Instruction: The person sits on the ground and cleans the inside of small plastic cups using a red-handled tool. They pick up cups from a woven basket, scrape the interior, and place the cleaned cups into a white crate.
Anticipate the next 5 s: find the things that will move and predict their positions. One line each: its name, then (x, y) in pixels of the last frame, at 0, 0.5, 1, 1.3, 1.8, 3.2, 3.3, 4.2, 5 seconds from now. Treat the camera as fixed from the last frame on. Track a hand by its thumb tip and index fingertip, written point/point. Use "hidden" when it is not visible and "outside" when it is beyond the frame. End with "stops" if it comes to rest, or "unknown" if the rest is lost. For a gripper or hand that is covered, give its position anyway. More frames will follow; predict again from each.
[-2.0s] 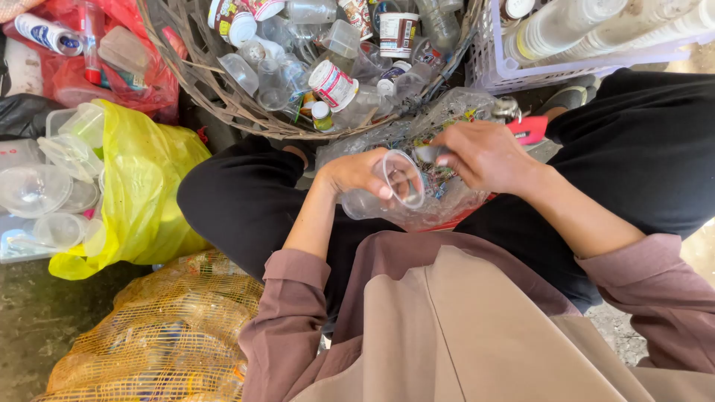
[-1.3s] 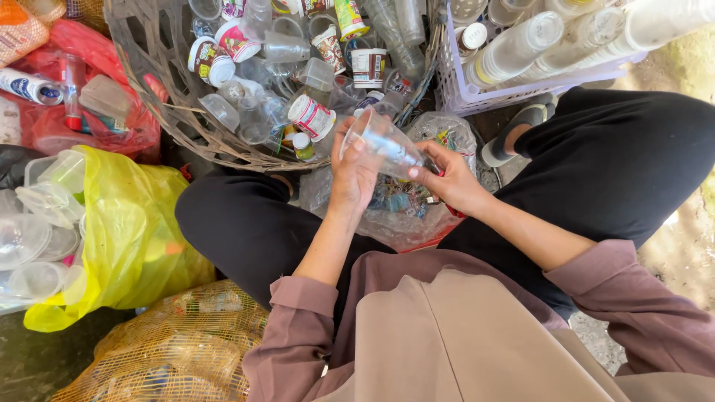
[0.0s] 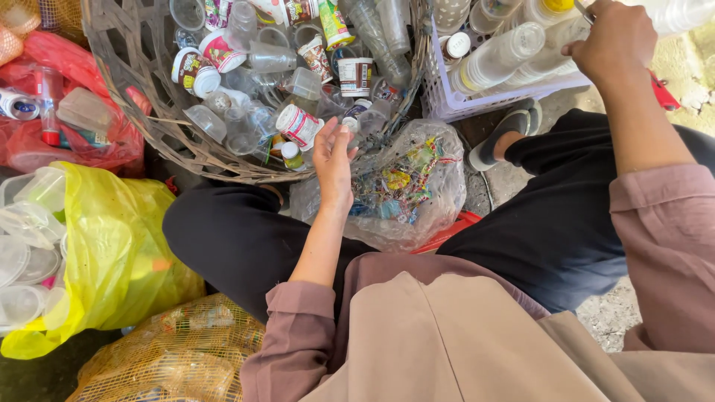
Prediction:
red-handled utility knife: (630, 60) (619, 64) (541, 81) (481, 93) (497, 98) (419, 117) (410, 118) (447, 118) (455, 99)
clear plastic cup: (677, 13) (659, 22) hidden hidden hidden hidden hidden hidden hidden
clear plastic cup with white rim: (372, 119) (372, 119) (372, 119) (372, 119) (379, 134) (367, 142) (368, 143) (384, 137) (384, 96)
clear plastic cup: hidden hidden hidden hidden (380, 139) (356, 146) (356, 148) (342, 150) (316, 157)
left hand: (343, 133)/(337, 121) (333, 132)/(330, 123) (236, 130)/(234, 121) (261, 108)/(260, 105) (368, 132)/(369, 130) (369, 181)/(365, 128) (372, 183)/(368, 130) (339, 175)/(337, 133) (363, 153)/(321, 99)
right hand: (565, 51)/(595, 18) (553, 54)/(579, 23) unknown

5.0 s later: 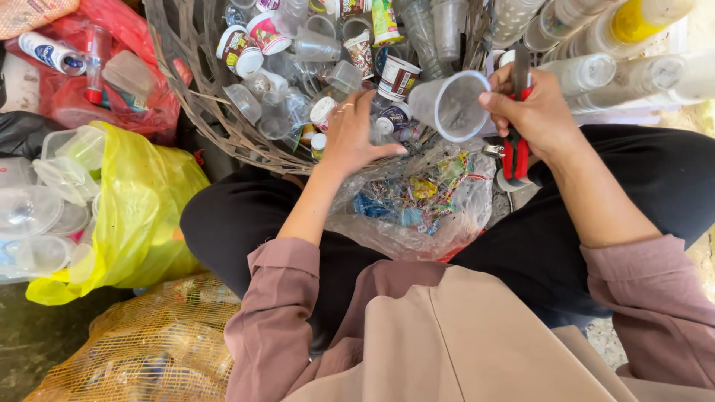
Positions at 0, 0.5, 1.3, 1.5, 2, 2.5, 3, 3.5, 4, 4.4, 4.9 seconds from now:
red-handled utility knife: (518, 117) (479, 165) (505, 185) (510, 190) (482, 184) (491, 188) (486, 175) (480, 185) (479, 194) (477, 201) (476, 207)
clear plastic cup with white rim: (450, 105) (430, 178) (392, 174) (388, 171) (402, 175) (399, 174) (401, 186) (400, 210) (401, 217) (401, 224) (399, 232)
clear plastic cup: (368, 151) (353, 150) stops
left hand: (405, 155)/(372, 92) (451, 213)/(426, 146) (417, 184)/(387, 145) (417, 185)/(380, 147) (429, 189)/(396, 151) (424, 189)/(403, 143) (410, 203)/(410, 159) (405, 241)/(417, 200) (400, 249)/(419, 214) (395, 254)/(422, 223) (390, 258)/(423, 233)
right hand: (482, 102)/(489, 96) (446, 148)/(443, 146) (476, 163)/(480, 179) (478, 167)/(481, 190) (471, 146)/(458, 175) (463, 163)/(458, 182) (450, 179)/(455, 172) (442, 204)/(449, 191) (446, 217)/(455, 208) (445, 223)/(450, 214) (447, 226)/(447, 222)

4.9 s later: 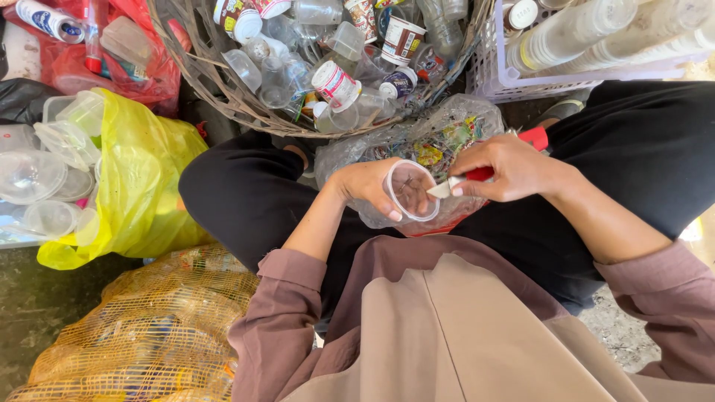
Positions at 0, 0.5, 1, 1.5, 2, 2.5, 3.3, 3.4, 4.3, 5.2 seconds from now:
red-handled utility knife: (487, 168) (488, 166) (486, 165) (491, 162) (482, 164) (475, 168) (470, 171) (470, 171) (472, 162) (468, 165)
clear plastic cup with white rim: (404, 193) (407, 208) (407, 219) (403, 220) (426, 147) (414, 140) (422, 143) stops
left hand: (395, 221)/(430, 196) (395, 225)/(436, 206) (397, 247)/(414, 232) (385, 236)/(415, 228) (445, 186)/(425, 119) (450, 167)/(404, 114) (453, 165)/(421, 114) (453, 162)/(420, 113) (455, 168)/(422, 111) (455, 174)/(415, 117)
right hand: (456, 188)/(456, 185) (453, 191)/(457, 182) (449, 193)/(452, 182) (448, 192)/(454, 177) (470, 134)/(450, 137) (463, 160)/(443, 130) (464, 165)/(449, 126) (463, 163)/(447, 126) (464, 149)/(447, 113) (467, 150)/(443, 120)

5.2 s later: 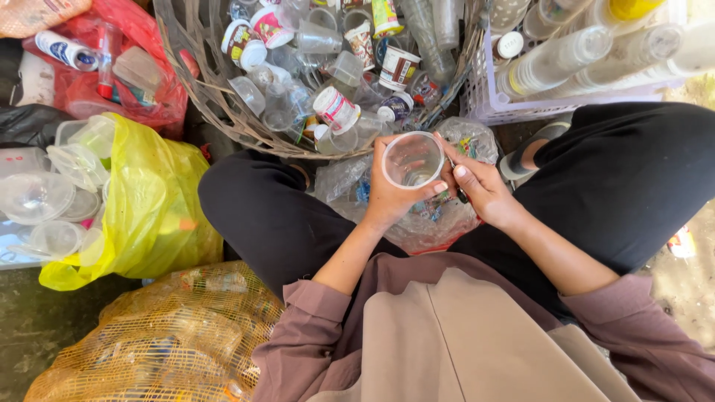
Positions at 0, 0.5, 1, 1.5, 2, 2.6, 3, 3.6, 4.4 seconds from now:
left hand: (446, 190)/(407, 137) (440, 181)/(404, 133) (438, 181)/(405, 135) (435, 181)/(405, 134) (435, 186)/(409, 136) (430, 192)/(412, 138) (432, 201)/(417, 142) (437, 189)/(412, 138) (439, 187)/(414, 131)

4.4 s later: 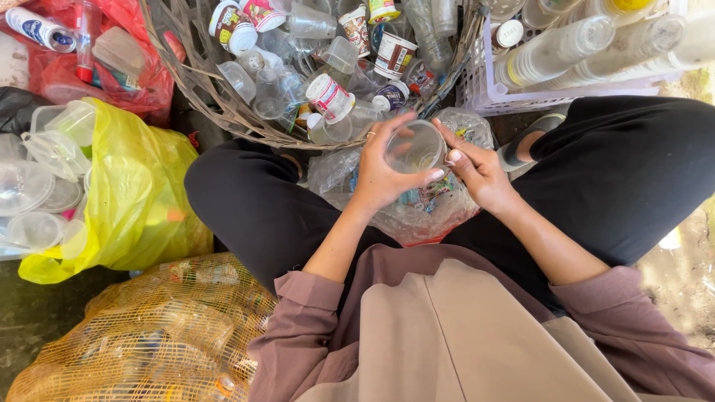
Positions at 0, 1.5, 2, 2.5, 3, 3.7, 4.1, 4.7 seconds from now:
left hand: (437, 176)/(412, 117) (435, 166)/(407, 115) (433, 173)/(414, 119) (435, 170)/(408, 107) (437, 171)/(410, 114) (436, 174)/(407, 116) (435, 184)/(419, 124) (441, 176)/(394, 107)

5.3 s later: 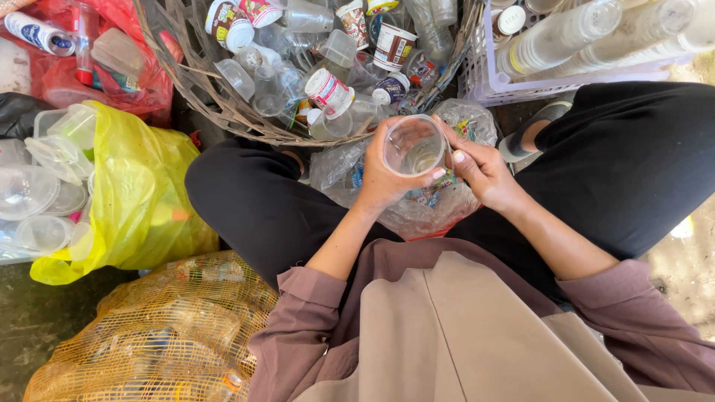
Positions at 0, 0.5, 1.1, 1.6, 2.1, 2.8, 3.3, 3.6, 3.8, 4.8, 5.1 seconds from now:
clear plastic cup with white rim: (414, 148) (418, 149) (413, 150) (416, 150) (409, 145) (413, 150) (410, 145) (404, 141) (405, 144) (407, 145) (370, 130)
left hand: (445, 179)/(416, 122) (438, 179)/(407, 124) (443, 177)/(412, 114) (438, 179)/(413, 116) (439, 168)/(401, 114) (442, 176)/(405, 118) (431, 170)/(397, 122) (436, 167)/(399, 112) (437, 166)/(401, 113) (437, 173)/(411, 117) (403, 143)/(357, 102)
right hand: (459, 153)/(438, 126) (464, 148)/(442, 123) (453, 156)/(434, 125) (459, 149)/(438, 127) (451, 155)/(432, 125) (456, 149)/(435, 126) (457, 148)/(437, 123) (448, 158)/(430, 126) (447, 159)/(431, 128) (447, 152)/(430, 126) (442, 153)/(422, 133)

